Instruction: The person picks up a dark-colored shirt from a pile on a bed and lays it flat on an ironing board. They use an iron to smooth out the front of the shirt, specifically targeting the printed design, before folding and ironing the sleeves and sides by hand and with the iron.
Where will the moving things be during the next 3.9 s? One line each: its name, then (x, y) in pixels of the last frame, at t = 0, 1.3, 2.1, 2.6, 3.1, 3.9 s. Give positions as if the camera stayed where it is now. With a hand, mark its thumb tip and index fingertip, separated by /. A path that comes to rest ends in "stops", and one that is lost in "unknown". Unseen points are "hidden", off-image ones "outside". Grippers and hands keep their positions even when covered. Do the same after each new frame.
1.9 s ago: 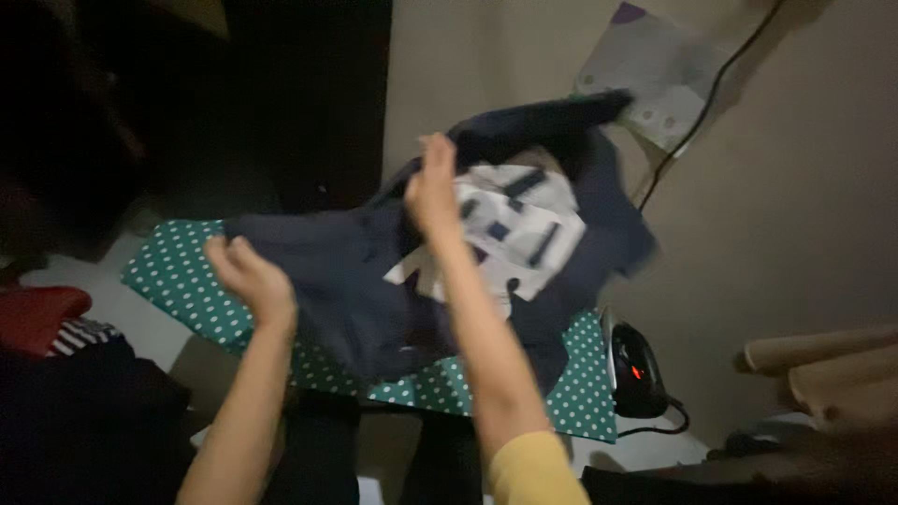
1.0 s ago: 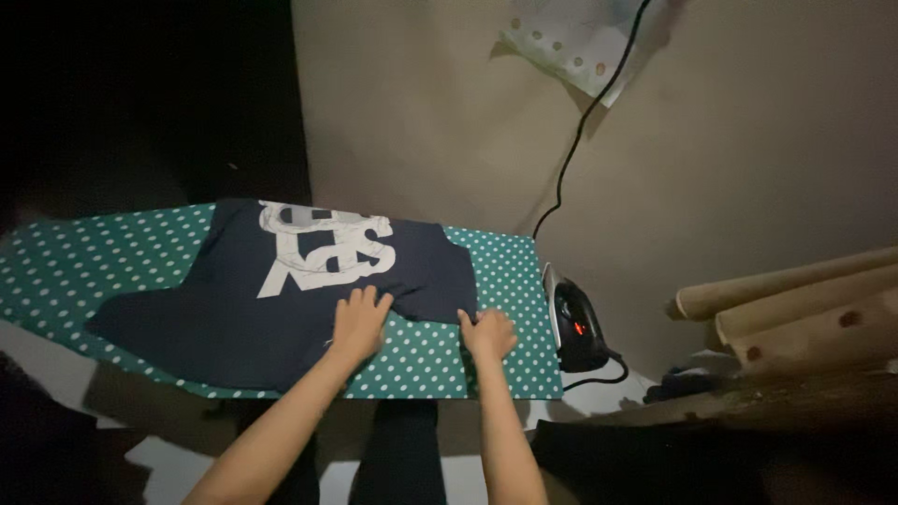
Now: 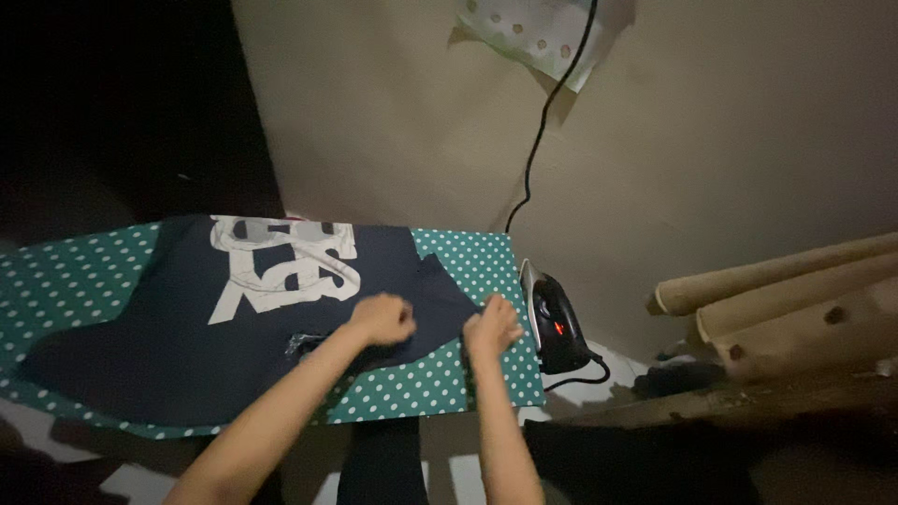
black and silver corded iron: (553, 321) (553, 321) (552, 297) (439, 311) (430, 318) (425, 302)
left hand: (407, 326)/(405, 323) (427, 271)/(427, 261) (407, 367)/(404, 336) (387, 361)/(395, 341) (386, 327)/(391, 305) (392, 325)/(390, 295)
right hand: (475, 317)/(484, 301) (431, 317)/(464, 292) (549, 285)/(565, 293) (442, 284)/(461, 299) (434, 295)/(458, 297) (430, 275)/(454, 282)

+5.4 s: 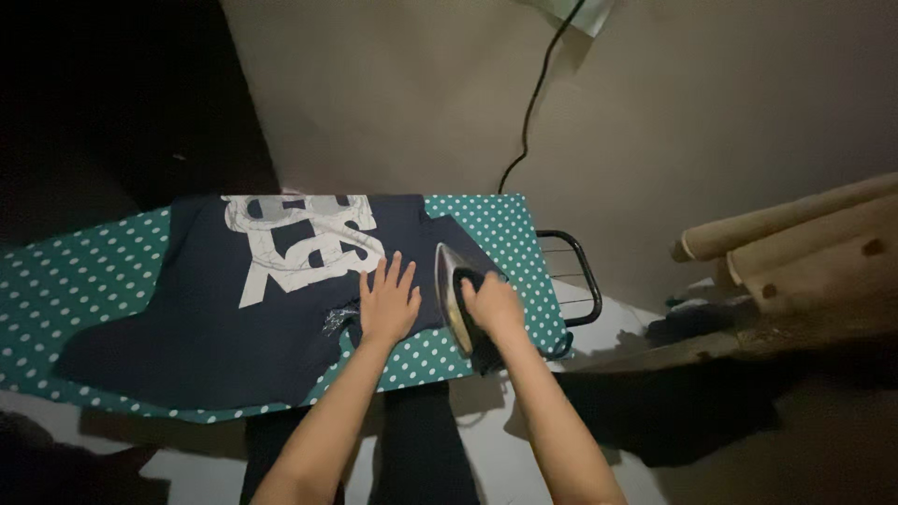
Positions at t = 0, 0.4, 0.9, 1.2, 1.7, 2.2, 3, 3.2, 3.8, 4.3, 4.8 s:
navy T-shirt with white print: (274, 292) (274, 292) (274, 292) (274, 292) (274, 292) (289, 282) (337, 286) (343, 282) (339, 269) (333, 275) (329, 271)
black and silver corded iron: (463, 302) (451, 275) (470, 262) (517, 274) (568, 271) (573, 277) (573, 277) (573, 277) (573, 277) (573, 277) (564, 277)
left hand: (416, 290)/(411, 261) (416, 289)/(411, 261) (415, 285)/(408, 261) (448, 286)/(444, 269) (450, 297)/(446, 281) (367, 320)/(349, 305) (288, 324)/(283, 319) (250, 271)/(210, 253) (328, 269)/(313, 244) (382, 329)/(381, 285) (422, 319)/(419, 305)
right hand: (465, 280)/(489, 284) (455, 252)/(479, 256) (468, 240)/(490, 246) (513, 252)/(533, 261) (565, 248)/(585, 256) (505, 262)/(513, 245) (468, 303)/(472, 297) (448, 243)/(465, 235) (404, 256)/(423, 232) (412, 319)/(442, 276) (568, 273)/(588, 262)

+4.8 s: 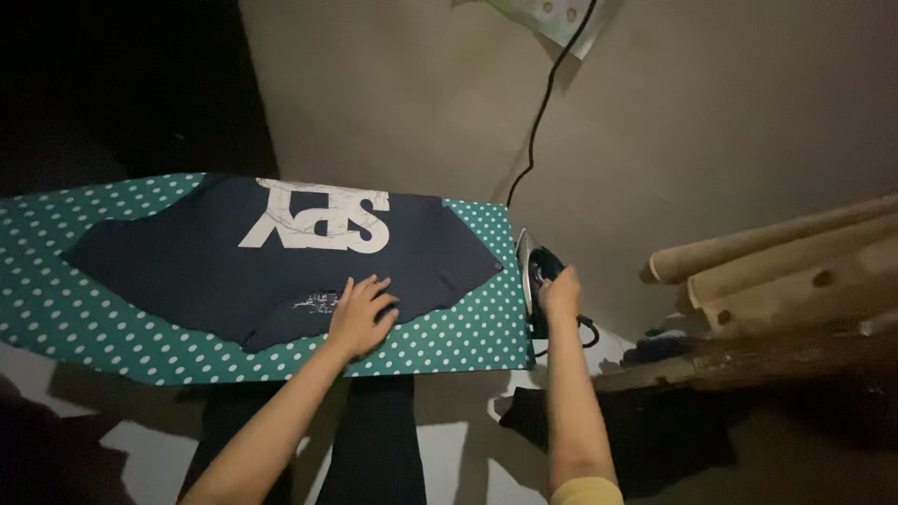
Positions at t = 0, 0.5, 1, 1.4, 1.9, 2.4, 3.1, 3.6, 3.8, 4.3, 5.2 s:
black and silver corded iron: (542, 285) (557, 274) (386, 265) (384, 271) (373, 296) (365, 288) (356, 302) (356, 315) (362, 328) (314, 262) (229, 288)
left hand: (396, 315)/(395, 301) (377, 342)/(370, 325) (384, 333)/(376, 326) (376, 342)/(369, 340) (372, 339)/(367, 335) (251, 301)/(211, 299) (226, 295)/(177, 294) (220, 283)/(152, 293) (227, 291)/(189, 279) (191, 275)/(177, 275) (154, 278)/(139, 252)
right hand: (548, 281)/(569, 272) (565, 251)/(589, 263) (386, 234)/(412, 220) (386, 244)/(411, 236) (375, 271)/(401, 268) (365, 263)/(391, 258) (364, 286)/(384, 274) (371, 301)/(391, 289) (377, 312)/(395, 294) (314, 246)/(345, 230) (246, 293)/(265, 262)

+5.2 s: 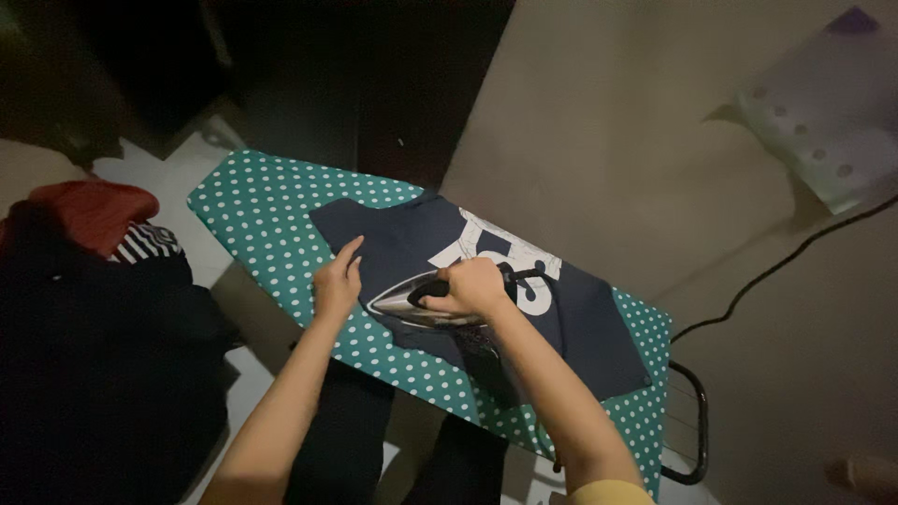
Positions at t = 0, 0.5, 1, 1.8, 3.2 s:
black and silver corded iron: (428, 302) (423, 303) (429, 293) (446, 346) (553, 353)
left hand: (359, 257)/(362, 233) (358, 261)/(341, 229) (360, 262)/(345, 234) (361, 273)/(350, 257) (500, 402)/(487, 378)
right hand: (421, 305)/(442, 283) (419, 303)/(445, 287) (419, 282)/(448, 278) (438, 343)/(472, 333) (561, 321)/(588, 342)

